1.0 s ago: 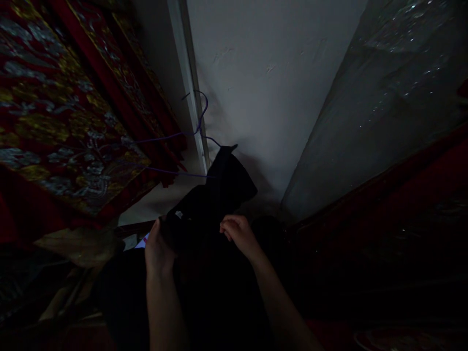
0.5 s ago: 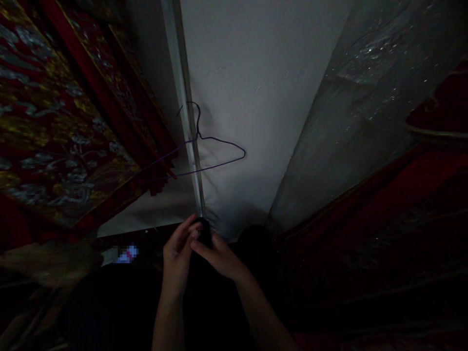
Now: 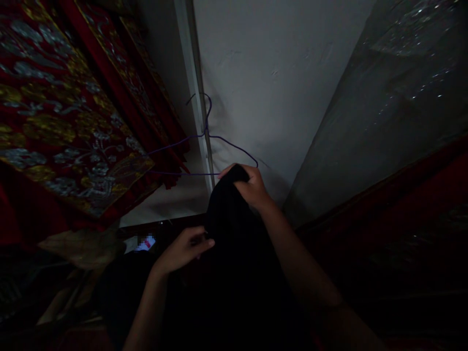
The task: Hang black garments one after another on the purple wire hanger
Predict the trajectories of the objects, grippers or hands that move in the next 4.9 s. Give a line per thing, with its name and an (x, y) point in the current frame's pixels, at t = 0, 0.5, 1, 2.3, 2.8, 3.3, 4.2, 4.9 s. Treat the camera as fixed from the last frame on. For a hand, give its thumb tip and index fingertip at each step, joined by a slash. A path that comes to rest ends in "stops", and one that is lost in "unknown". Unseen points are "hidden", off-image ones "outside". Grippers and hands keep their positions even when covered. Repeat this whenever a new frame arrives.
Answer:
black shirt: (230, 249) (222, 245) (227, 240) (225, 235) (234, 224) (229, 218) (217, 270) (210, 263)
purple wire hanger: (205, 151) (205, 151) (224, 152) (223, 151) (214, 142) (211, 146) (201, 206) (175, 205)
left hand: (216, 239)/(213, 247) (188, 243)/(179, 248) (151, 184)/(160, 181) (177, 164)/(185, 153) (162, 157)/(160, 148) (158, 164)/(162, 163) (179, 169)/(203, 170) (165, 203)/(172, 198)
right hand: (231, 182)/(220, 179) (229, 182)/(222, 177) (241, 177)/(245, 179) (254, 176)/(247, 167) (275, 153)/(275, 157) unknown

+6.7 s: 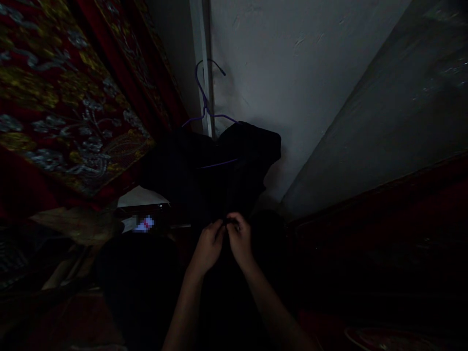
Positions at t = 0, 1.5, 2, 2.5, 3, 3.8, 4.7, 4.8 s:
black shirt: (219, 200) (220, 198) (220, 204) (221, 201) (225, 199) (235, 220) (217, 264) (225, 271)
left hand: (224, 227)/(230, 225) (222, 152)/(209, 163) (214, 157)/(205, 160) (211, 158)/(199, 150) (217, 173)/(207, 150) (201, 160)/(200, 166) (218, 222)/(206, 191) (234, 232)/(225, 196)
right hand: (232, 222)/(229, 218) (227, 209)/(223, 207) (217, 154)/(217, 161) (216, 151)/(217, 155) (228, 121)/(229, 132) (287, 191)/(286, 191) (225, 205)/(213, 214) (235, 202)/(221, 206)

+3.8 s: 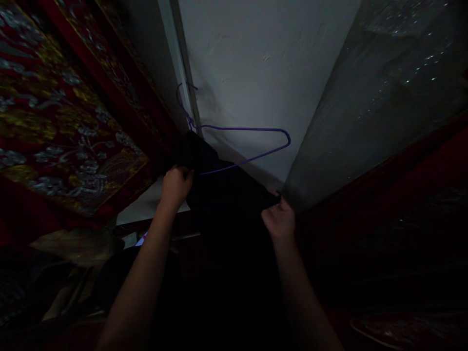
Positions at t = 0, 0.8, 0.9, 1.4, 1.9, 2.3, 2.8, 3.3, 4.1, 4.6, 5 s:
black shirt: (230, 224) (217, 269) (224, 274) (218, 274) (218, 262) (222, 280) (211, 252) (210, 234) (223, 215) (205, 226) (222, 214)
left hand: (193, 170)/(193, 176) (214, 228)/(200, 199) (229, 235)/(217, 202) (206, 231)/(204, 205) (200, 228)/(202, 228) (219, 257)/(221, 235) (167, 228)/(168, 222) (188, 238)/(187, 242) (154, 196)/(150, 206) (165, 154)/(166, 158) (166, 155)/(165, 161)
right hand: (276, 191)/(275, 192) (219, 211)/(210, 220) (228, 206)/(216, 212) (213, 249)/(210, 219) (231, 217)/(229, 213) (214, 239)/(218, 237) (230, 191)/(229, 189) (225, 174)/(216, 174) (244, 169)/(240, 171) (231, 183)/(220, 181) (257, 154)/(256, 136)

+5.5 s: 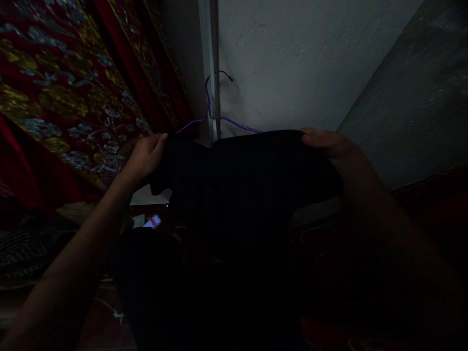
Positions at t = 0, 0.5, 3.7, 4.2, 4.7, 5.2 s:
black shirt: (238, 200) (232, 202) (208, 212) (223, 202) (223, 196) (219, 196)
left hand: (169, 136)/(166, 150) (164, 152)/(168, 149) (188, 229)/(192, 230) (218, 225)/(215, 211) (221, 220)/(222, 205) (227, 218)/(229, 217)

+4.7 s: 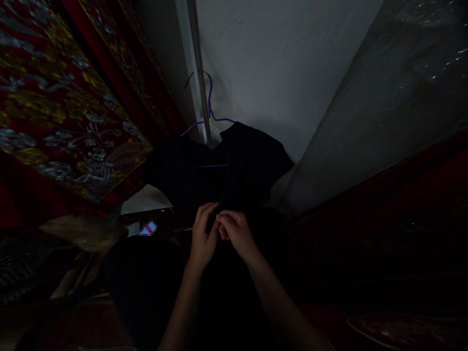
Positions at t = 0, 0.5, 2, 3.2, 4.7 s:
black shirt: (218, 195) (214, 196) (221, 197) (229, 228) (215, 211)
purple wire hanger: (211, 137) (211, 137) (211, 137) (211, 137) (224, 137)
left hand: (218, 219)/(218, 204) (224, 217)/(226, 215) (163, 197)/(171, 197) (202, 220)/(205, 216) (158, 158)/(159, 158)
right hand: (217, 215)/(218, 226) (224, 167)/(222, 175) (218, 206)/(217, 217) (219, 151)/(212, 147) (234, 173)/(232, 177)

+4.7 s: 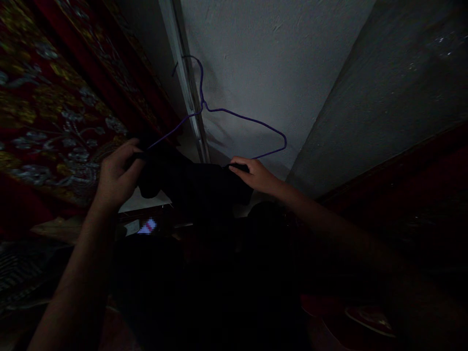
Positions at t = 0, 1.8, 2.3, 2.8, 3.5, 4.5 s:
black shirt: (208, 210) (220, 205) (228, 207) (192, 247) (191, 196) (212, 213)
purple wire hanger: (211, 132) (201, 131) (201, 128) (187, 125) (171, 123) (199, 161)
left hand: (146, 157)/(148, 157) (145, 143)/(148, 142) (155, 119)/(177, 131) unknown
right hand: (228, 170)/(226, 173) (284, 122)/(270, 132) (276, 166)/(271, 180) (217, 175)/(215, 166) (238, 95)/(242, 106) (265, 148)/(266, 151)

